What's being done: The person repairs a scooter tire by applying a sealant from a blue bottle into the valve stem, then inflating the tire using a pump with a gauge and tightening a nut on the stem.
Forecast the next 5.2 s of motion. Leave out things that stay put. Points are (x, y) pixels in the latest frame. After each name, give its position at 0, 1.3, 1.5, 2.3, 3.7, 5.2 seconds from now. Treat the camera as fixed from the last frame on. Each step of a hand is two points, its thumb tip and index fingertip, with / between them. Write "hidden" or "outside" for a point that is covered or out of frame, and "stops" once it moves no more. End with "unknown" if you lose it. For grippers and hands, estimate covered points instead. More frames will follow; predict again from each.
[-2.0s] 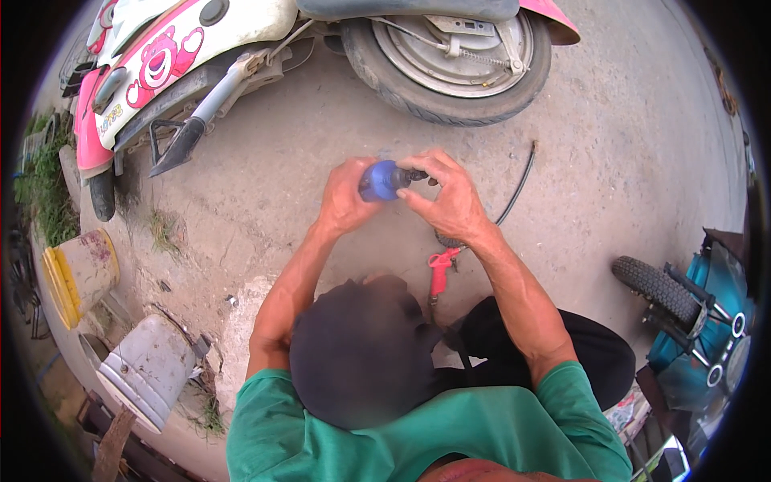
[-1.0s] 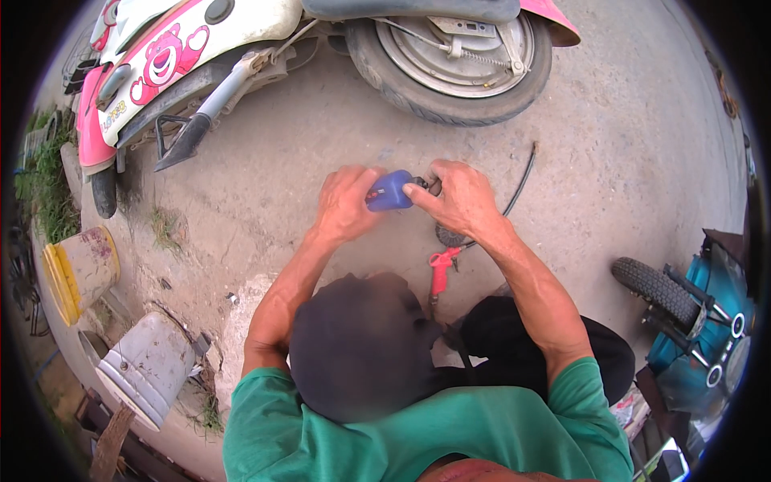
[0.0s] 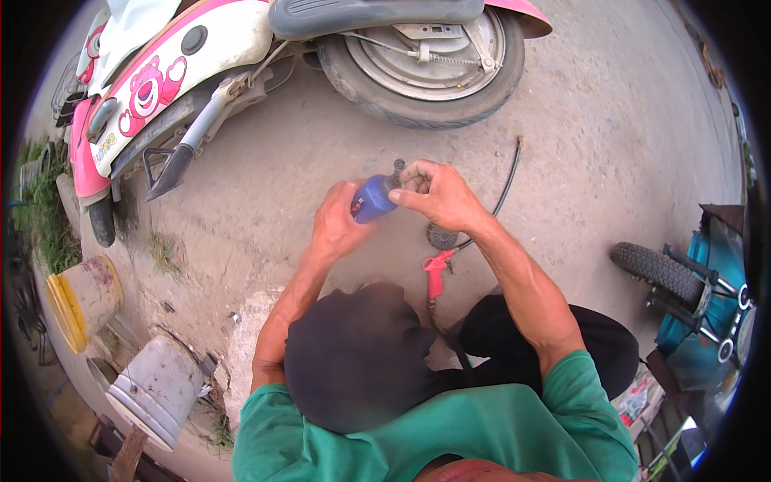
blue sealant bottle: (372, 199) (416, 196) (425, 204) (426, 207) (436, 194) (414, 177)
left hand: (371, 214)/(368, 185) (394, 201)/(396, 172) (406, 208)/(409, 179) (403, 210)/(410, 186) (421, 200)/(421, 173) (418, 193)/(404, 167)
right hand: (392, 199)/(403, 186) (430, 193)/(432, 194) (438, 202)/(445, 193) (434, 215)/(447, 211) (438, 202)/(461, 206) (421, 187)/(435, 210)

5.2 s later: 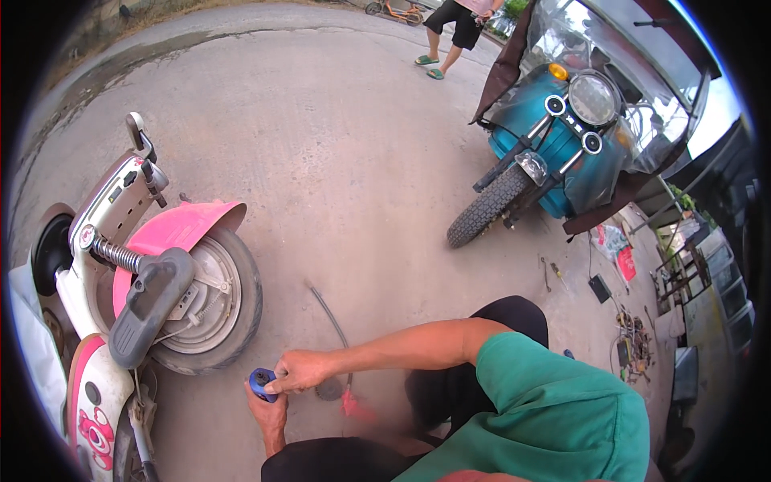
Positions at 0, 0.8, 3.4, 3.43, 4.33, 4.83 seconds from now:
blue sealant bottle: (263, 384) (254, 408) (256, 402) stops
left hand: (284, 384)/(262, 377) (268, 420)/(240, 397) (198, 358)/(192, 347) (199, 358)/(193, 347) outside unknown
right hand: (270, 387)/(295, 388) (237, 340)/(243, 337) (232, 341)/(229, 337) (233, 340)/(230, 337) (235, 322)/(228, 322) (234, 314)/(229, 318)

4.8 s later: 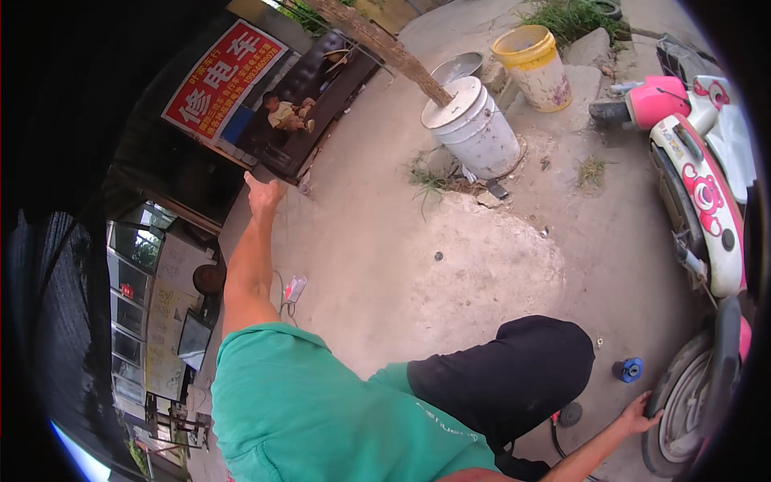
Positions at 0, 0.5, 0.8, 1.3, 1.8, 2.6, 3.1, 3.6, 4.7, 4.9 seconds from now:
blue sealant bottle: (628, 370) (628, 370) (628, 370) (628, 370) (628, 370) (640, 365) (648, 354) stops
left hand: (281, 183)/(251, 173) (184, 260)/(158, 256) (182, 236)/(158, 231) (425, 256)/(438, 228) (596, 346)/(630, 319) (624, 368)/(638, 355) (638, 355)/(643, 344) (649, 351)/(642, 341) stops
right hand: (662, 412)/(665, 403) (660, 407)/(657, 399) (661, 425)/(660, 414) (654, 431)/(656, 422) (655, 419)/(658, 411) (661, 409)/(666, 402) (664, 399)/(670, 392) stops

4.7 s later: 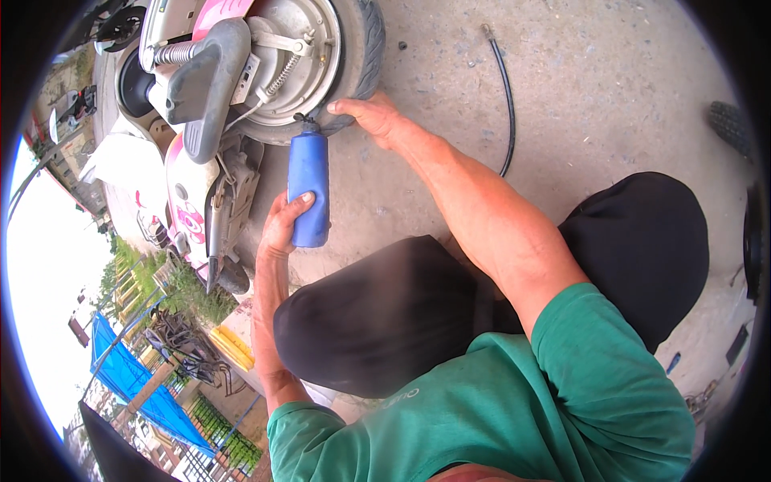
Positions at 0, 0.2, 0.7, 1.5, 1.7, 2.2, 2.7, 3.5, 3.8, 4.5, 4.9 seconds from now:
blue sealant bottle: (308, 186) (309, 185) (310, 185) (310, 183) (312, 184) (320, 185) (326, 178) (323, 175) (324, 175) (331, 172) (330, 173)
left hand: (309, 193)/(316, 194) (309, 194)/(315, 192) (310, 194)/(316, 193) (312, 192)/(317, 189) (313, 193)/(317, 188) (323, 196)/(328, 190) (328, 196)/(338, 194) (310, 198)/(315, 198) (309, 196)/(313, 195) (335, 180)/(332, 184) (334, 182)/(331, 185)
right hand: (329, 109)/(329, 96) (328, 110)/(328, 96) (328, 110)/(328, 96) (328, 109)/(327, 100) (329, 104)/(331, 94) (341, 84)/(341, 71) (345, 85)/(340, 73) (341, 92)/(333, 75) stops

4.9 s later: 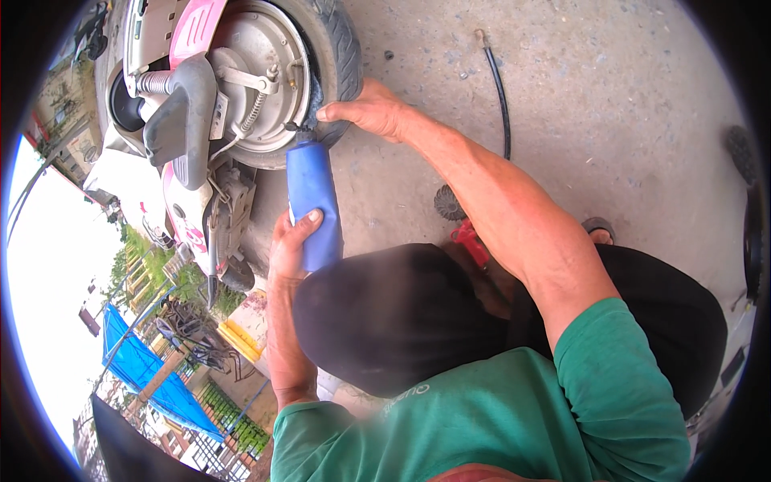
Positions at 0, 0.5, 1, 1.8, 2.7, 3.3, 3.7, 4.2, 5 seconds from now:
blue sealant bottle: (313, 201) (314, 204) (315, 207) (317, 210) (286, 192) stops
left hand: (317, 212)/(317, 210) (319, 214)/(322, 213) (319, 218)/(324, 214) (324, 220)/(327, 212) (306, 191)/(293, 182) (355, 208)/(364, 199) (304, 139)/(335, 138) (298, 136)/(321, 122) unknown
right hand: (319, 118)/(313, 100) (319, 119)/(314, 101) (320, 118)/(315, 100) (321, 116)/(314, 98) (335, 108)/(334, 93) (329, 116)/(336, 95) (325, 104)/(350, 85) (530, 160)/(551, 142) (715, 319)/(717, 317)

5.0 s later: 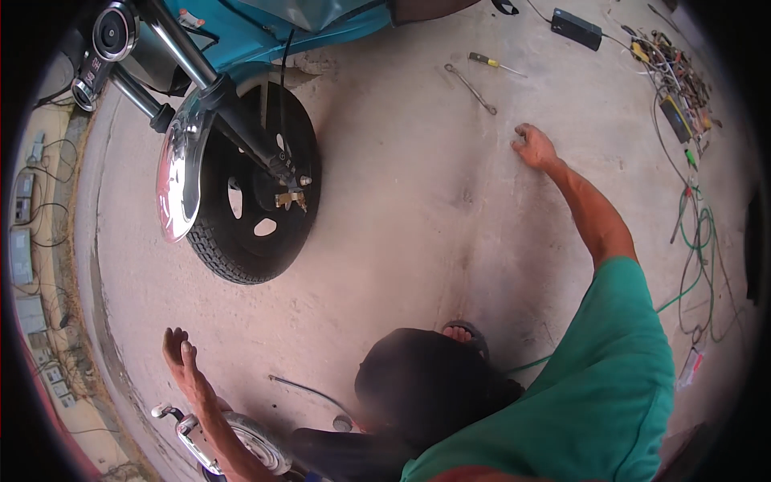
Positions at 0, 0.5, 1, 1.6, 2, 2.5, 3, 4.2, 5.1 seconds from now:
yellow and black handled screwdriver: (494, 63) (501, 61) (484, 97) (270, 437) (280, 452) (278, 449) (270, 448) hidden hidden
left hand: (188, 347)/(173, 332) (217, 246)/(175, 241) (241, 222)/(190, 215) (278, 424)/(293, 420) (285, 445)/(287, 430) (283, 447)/(285, 435) (283, 445)/(282, 436) (282, 448)/(280, 441) (319, 462)/(318, 468)
right hand: (515, 142)/(518, 131) (505, 77)/(511, 64) (500, 101)/(494, 103) (264, 406)/(255, 403) (298, 451)/(283, 435) (285, 445)/(275, 435) (274, 447)/(268, 435) (246, 458)/(246, 452) (248, 462)/(249, 456)

